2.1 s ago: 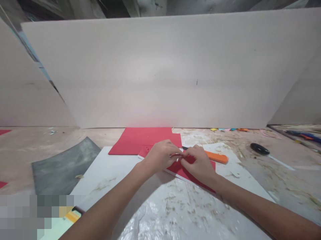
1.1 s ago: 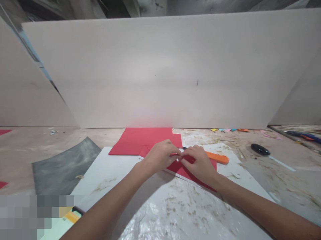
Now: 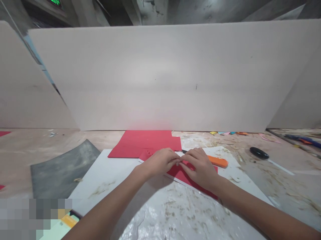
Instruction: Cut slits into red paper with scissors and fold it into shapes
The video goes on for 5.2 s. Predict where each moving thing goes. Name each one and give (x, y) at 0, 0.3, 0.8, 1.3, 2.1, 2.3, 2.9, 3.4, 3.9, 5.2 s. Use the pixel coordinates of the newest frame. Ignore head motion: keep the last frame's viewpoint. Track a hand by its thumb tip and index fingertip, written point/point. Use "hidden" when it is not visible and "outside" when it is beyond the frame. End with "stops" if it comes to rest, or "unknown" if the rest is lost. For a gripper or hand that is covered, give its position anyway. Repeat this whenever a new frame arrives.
red paper with fringed edge and white border: (181, 173) (182, 174) (176, 174) (175, 176) (175, 172) (175, 172) (173, 172) stops
left hand: (179, 160)/(180, 167) (180, 159)/(182, 169) (170, 176)/(169, 175) (177, 161)/(178, 165) (177, 159)/(179, 160) (177, 159)/(179, 162) (178, 160)/(178, 167) (177, 160)/(177, 163) (178, 160)/(177, 163) (174, 165)/(173, 167)

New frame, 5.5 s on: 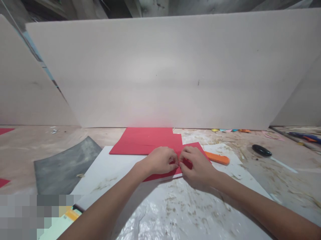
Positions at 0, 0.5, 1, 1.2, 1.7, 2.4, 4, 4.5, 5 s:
red paper with fringed edge and white border: (174, 169) (176, 169) (179, 162) (180, 162) (180, 159) (179, 160) (187, 159) (174, 151) (169, 157)
left hand: (176, 165)/(175, 169) (171, 175)/(169, 172) (177, 156)/(180, 159) (175, 156)/(179, 161) (175, 156)/(176, 159) (173, 157)/(171, 167) (170, 136)/(170, 137) (175, 146)/(175, 146) (169, 153)/(163, 155)
right hand: (182, 163)/(183, 166) (182, 163)/(185, 171) (181, 156)/(179, 162) (181, 157)/(181, 163) (180, 171)/(179, 147) (185, 161)/(184, 142) (192, 144)/(192, 146) (195, 154)/(196, 147) (200, 171)/(191, 158)

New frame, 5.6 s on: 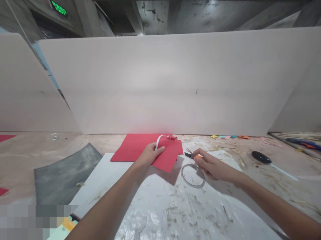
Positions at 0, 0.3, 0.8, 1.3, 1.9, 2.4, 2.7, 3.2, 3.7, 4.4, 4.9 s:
red paper with fringed edge and white border: (168, 153) (169, 159) (171, 164) (171, 165) (172, 167) (174, 170) (175, 173) (176, 174) (169, 154) (178, 153) (184, 187)
small snip scissors with dark blades: (196, 157) (194, 162) (193, 162) (193, 163) (191, 161) (190, 160) (190, 160) (190, 160) (197, 160) hidden hidden
left hand: (167, 148)/(168, 150) (170, 150)/(169, 153) (173, 154)/(173, 155) (173, 155)/(173, 156) (176, 157)/(176, 157) (180, 161)/(180, 161) (181, 163)/(182, 165) (181, 164)/(182, 165) (168, 144)/(167, 144) (162, 137)/(161, 140) (154, 135)/(150, 134)
right hand: (194, 159)/(195, 164) (190, 154)/(188, 164) (189, 159)/(193, 167) (188, 160)/(193, 168) (187, 160)/(193, 168) (185, 160)/(190, 167) (185, 160)/(188, 168) (184, 161)/(188, 170) (196, 168)/(195, 169) (194, 156)/(192, 155) (206, 173)/(205, 176)

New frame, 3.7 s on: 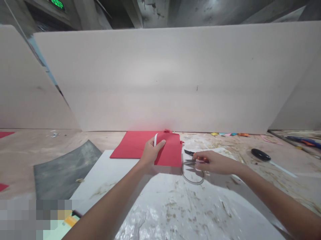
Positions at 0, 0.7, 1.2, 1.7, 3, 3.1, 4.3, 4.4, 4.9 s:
red paper with fringed edge and white border: (169, 150) (177, 149) (183, 183) (181, 174) stops
left hand: (167, 140)/(167, 141) (161, 133)/(160, 136) (153, 131)/(149, 130) (181, 160)/(180, 164) (185, 157)/(190, 158) (185, 157)/(189, 159) (182, 159)/(187, 161) stops
right hand: (196, 164)/(194, 165) (194, 152)/(191, 151) (205, 169)/(204, 172) (199, 164)/(197, 164) (184, 161)/(184, 163) stops

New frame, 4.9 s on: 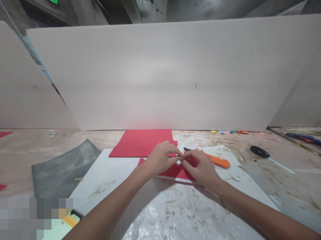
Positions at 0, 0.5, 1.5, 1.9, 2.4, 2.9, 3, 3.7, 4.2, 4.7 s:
left hand: (180, 158)/(185, 160) (180, 157)/(185, 161) (182, 160)/(186, 162) (182, 159)/(186, 162) (180, 158)/(184, 161) (182, 160)/(185, 157) (181, 159)/(184, 157) (179, 157)/(184, 163) (179, 158)/(183, 160) (180, 158)/(182, 165)

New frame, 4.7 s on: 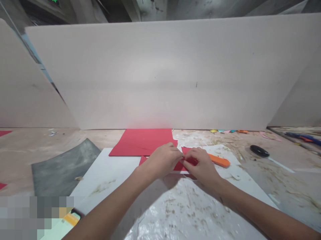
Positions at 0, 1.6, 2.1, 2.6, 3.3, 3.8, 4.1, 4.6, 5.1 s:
red paper with fringed edge and white border: (179, 166) (178, 165) (179, 165) (179, 162) (177, 156) (174, 138) (173, 139) (179, 143) (176, 148)
left hand: (180, 157)/(182, 164) (179, 158)/(181, 162) (180, 158)/(181, 164) (180, 158)/(185, 160) (167, 163)/(168, 152) (169, 141)/(166, 145) (169, 127)/(174, 135) (176, 146)/(166, 129) (169, 138)/(169, 145)
right hand: (186, 160)/(186, 164) (184, 161)/(184, 163) (185, 161)/(184, 164) (185, 159)/(185, 165) (192, 151)/(190, 153) (192, 138)/(197, 135) (184, 135)/(184, 134) (195, 123)/(193, 119) (185, 139)/(182, 138)

